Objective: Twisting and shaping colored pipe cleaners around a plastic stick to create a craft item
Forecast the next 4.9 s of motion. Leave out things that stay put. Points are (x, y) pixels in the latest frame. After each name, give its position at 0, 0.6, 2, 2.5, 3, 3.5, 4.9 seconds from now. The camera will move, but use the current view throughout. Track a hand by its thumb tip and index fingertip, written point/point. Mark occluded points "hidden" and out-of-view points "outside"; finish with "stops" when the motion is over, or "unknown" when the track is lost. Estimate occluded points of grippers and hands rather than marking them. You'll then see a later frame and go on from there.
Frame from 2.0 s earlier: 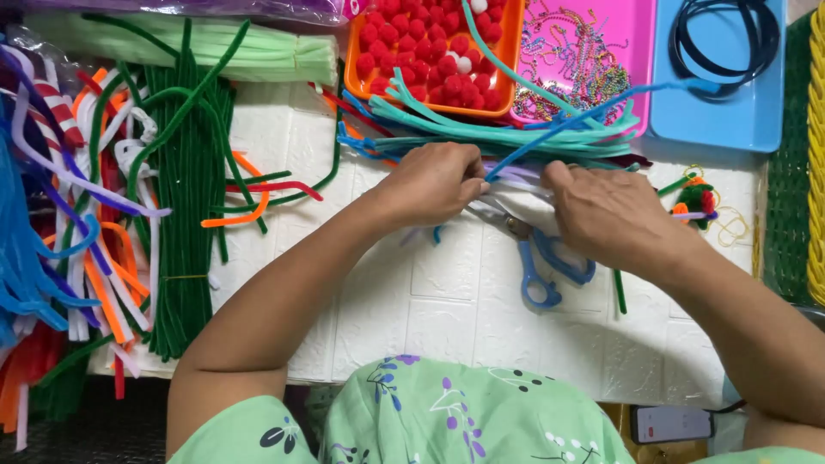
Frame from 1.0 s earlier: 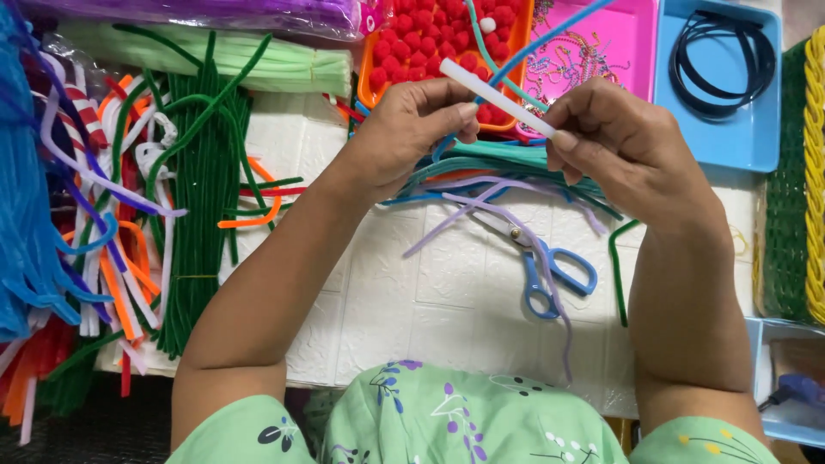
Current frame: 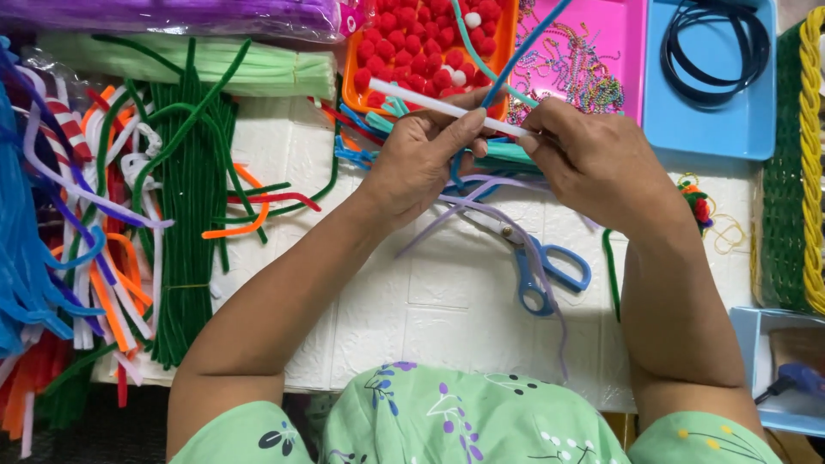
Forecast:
blue pipe cleaner: (491, 95) (505, 119) (462, 134) (520, 119) (484, 124) (483, 134) (484, 126)
white plastic stick: (474, 119) (465, 131) (463, 111) (467, 127) (440, 105) (466, 120) (437, 98)
left hand: (479, 117)/(497, 99) (498, 137)/(513, 121) (451, 97)/(485, 101) (501, 130)/(504, 132) (468, 100)/(474, 98) (487, 107)/(493, 109) (475, 104)/(472, 109)
right hand: (526, 138)/(536, 139) (603, 104)/(592, 105) (475, 171)/(494, 184) (531, 121)/(547, 137) (515, 159)/(494, 163) (491, 149)/(496, 173) (529, 122)/(528, 145)

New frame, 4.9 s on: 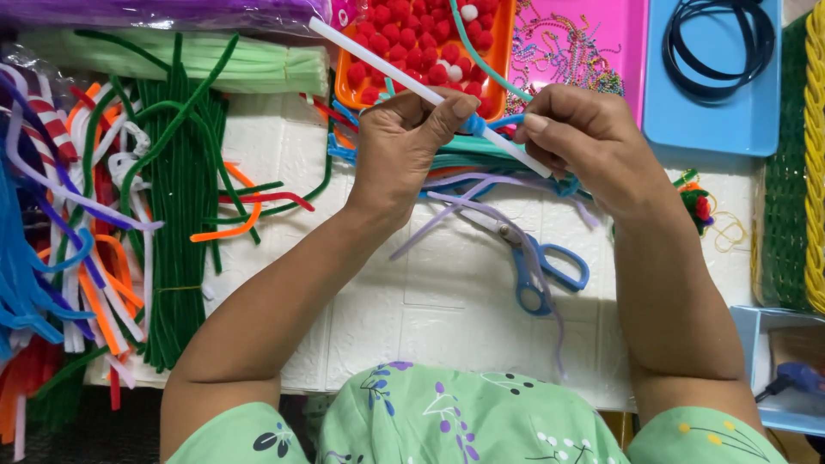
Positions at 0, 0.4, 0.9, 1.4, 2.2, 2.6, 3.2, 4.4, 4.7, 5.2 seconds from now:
blue pipe cleaner: (480, 125) (481, 124) (468, 115) (475, 111) (474, 113) (480, 120) (493, 127) (510, 104) (516, 103) (502, 97)
white plastic stick: (431, 97) (421, 91) (427, 91) (397, 78) (436, 94) (446, 102) (457, 111) (469, 108) (459, 103) (454, 121)
left hand: (469, 103)/(467, 107) (475, 106)/(474, 102) (444, 83)/(456, 87) (458, 90)/(452, 83) (443, 78)/(461, 88) (448, 87)/(464, 94) (463, 93)/(476, 89) (486, 115)/(489, 81) (495, 128)/(492, 73) (481, 112)/(479, 88)
right hand: (525, 121)/(525, 145) (521, 129)/(528, 137) (472, 140)/(463, 166) (525, 127)/(506, 143) (484, 128)/(468, 134) (483, 146)/(468, 137) (495, 145)/(476, 143) (520, 125)/(508, 127) (522, 127)/(513, 132) (511, 118)/(498, 119)

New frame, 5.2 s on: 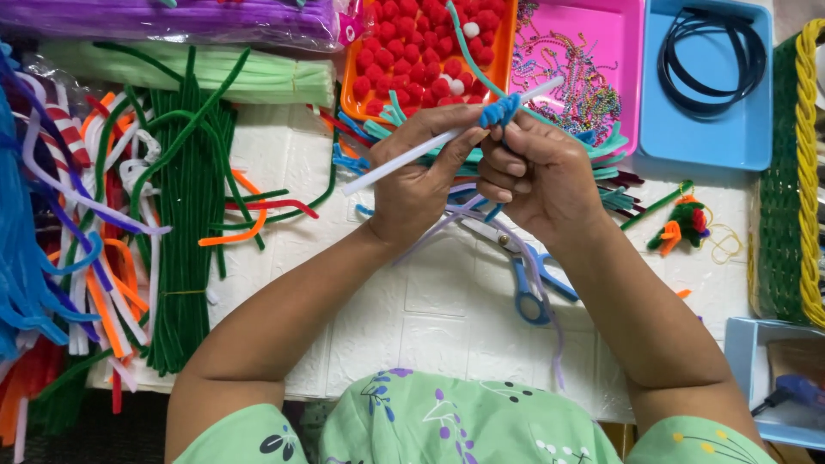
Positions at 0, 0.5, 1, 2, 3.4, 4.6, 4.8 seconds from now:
blue pipe cleaner: (500, 112) (495, 118) (495, 132) (483, 134) (524, 124) (588, 89) (558, 116)
white plastic stick: (454, 134) (446, 147) (472, 196) (492, 107) (507, 125) (420, 202) (414, 202)
left hand: (480, 126)/(477, 103) (480, 134)/(484, 115) (495, 154)/(501, 142) (468, 117)/(497, 121) (485, 135)/(492, 123) (429, 196)/(443, 204) (411, 182)/(440, 192)
right hand: (509, 132)/(497, 133) (499, 139)/(486, 147) (499, 137)/(492, 149) (505, 139)/(497, 152) (525, 132)/(520, 133) (594, 108)/(590, 108) (572, 128)/(573, 136)

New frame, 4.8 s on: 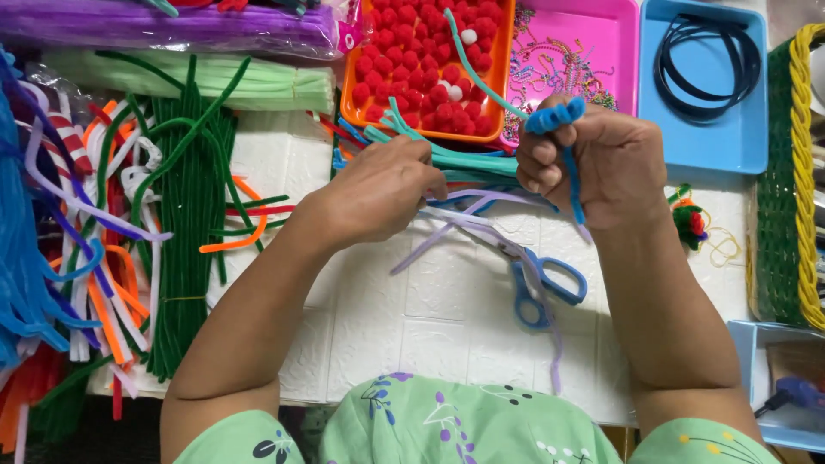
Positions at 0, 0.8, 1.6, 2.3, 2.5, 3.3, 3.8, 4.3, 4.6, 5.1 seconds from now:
blue pipe cleaner: (557, 121) (492, 174) (517, 202) (489, 171) (474, 136) (470, 131) (487, 136) (485, 140) (483, 143) (477, 131)
white plastic stick: (415, 206) (441, 214) stops
left hand: (412, 187)/(441, 196) (487, 193)/(510, 152) (498, 178)/(491, 179) (479, 170)/(496, 150) (459, 136)/(478, 120) (452, 125)/(461, 116) (466, 136)/(473, 128) (470, 138)/(480, 122) (472, 140)/(474, 129) (462, 116)/(462, 116)
right hand: (571, 133)/(572, 141) (508, 181)/(503, 195) (494, 193)/(499, 200) (498, 167)/(483, 182) (504, 148)/(487, 146) (556, 120)/(532, 119) (579, 140)/(546, 111) (541, 159)/(525, 117) (565, 142)/(582, 143) (514, 152)/(511, 154)

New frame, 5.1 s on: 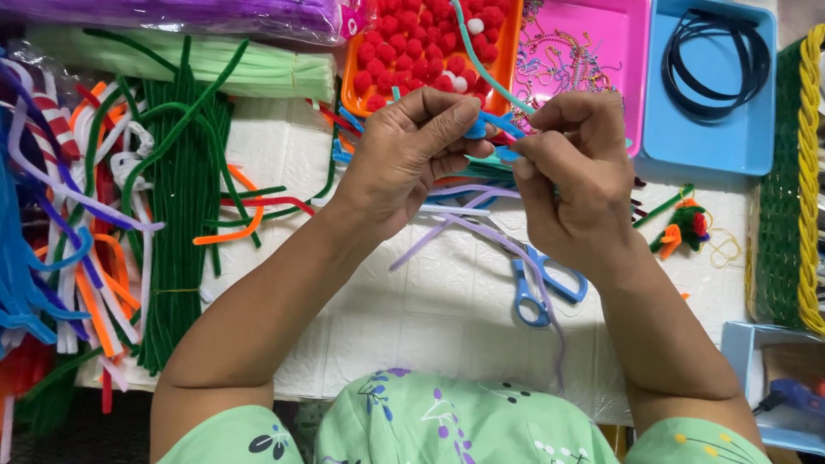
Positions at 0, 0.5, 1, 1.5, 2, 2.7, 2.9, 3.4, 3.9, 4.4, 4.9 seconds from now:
blue pipe cleaner: (487, 125) (494, 129) (502, 132) (502, 127) (503, 126) (499, 128) (501, 127) (510, 164) (506, 177) (508, 187) (507, 173)
left hand: (472, 109)/(472, 109) (480, 119)/(476, 116) (485, 129)/(486, 127) (486, 135)/(484, 116) (490, 142)/(494, 114) (481, 129)/(485, 114) (486, 136)/(493, 118) (498, 159)/(506, 141) (500, 166)/(501, 155) (505, 182)/(508, 176) (504, 177)/(510, 174)
right hand: (525, 148)/(522, 150) (513, 137)/(519, 157) (516, 143)/(523, 162) (520, 146)/(511, 135) (522, 146)/(514, 134) (507, 158)/(508, 156) (504, 153)/(504, 156) (532, 133)/(526, 141) (536, 129)/(526, 99) (524, 145)/(530, 158) (545, 107)/(542, 120)

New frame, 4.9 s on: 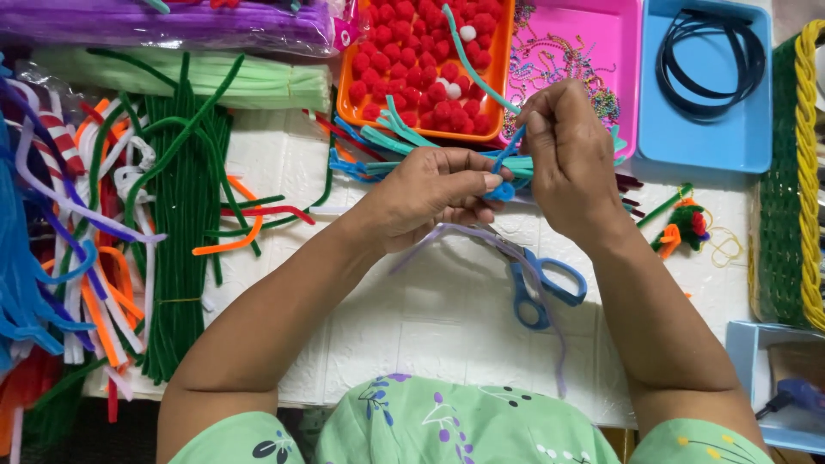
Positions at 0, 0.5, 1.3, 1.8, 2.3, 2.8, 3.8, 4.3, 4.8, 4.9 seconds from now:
blue pipe cleaner: (501, 178) (486, 167) (495, 156) (491, 151) (498, 136) (487, 137) (493, 125) (477, 134) (500, 163) (500, 163)
left hand: (498, 181)/(505, 179) (483, 171)/(495, 171) (493, 164)/(490, 147) (492, 156)/(485, 147) (488, 143)/(483, 141) (474, 139)/(472, 144) (496, 151)/(501, 112) (481, 143)/(483, 138) (497, 164)/(504, 159) (495, 164)/(503, 161)
right hand: (536, 112)/(534, 124) (512, 169)/(483, 143) (504, 165)/(484, 137) (503, 153)/(510, 164) (529, 117)/(531, 140) (525, 119)/(526, 141) (496, 138)/(486, 164) (478, 156)/(449, 163) (521, 154)/(519, 154) (520, 155)/(519, 157)

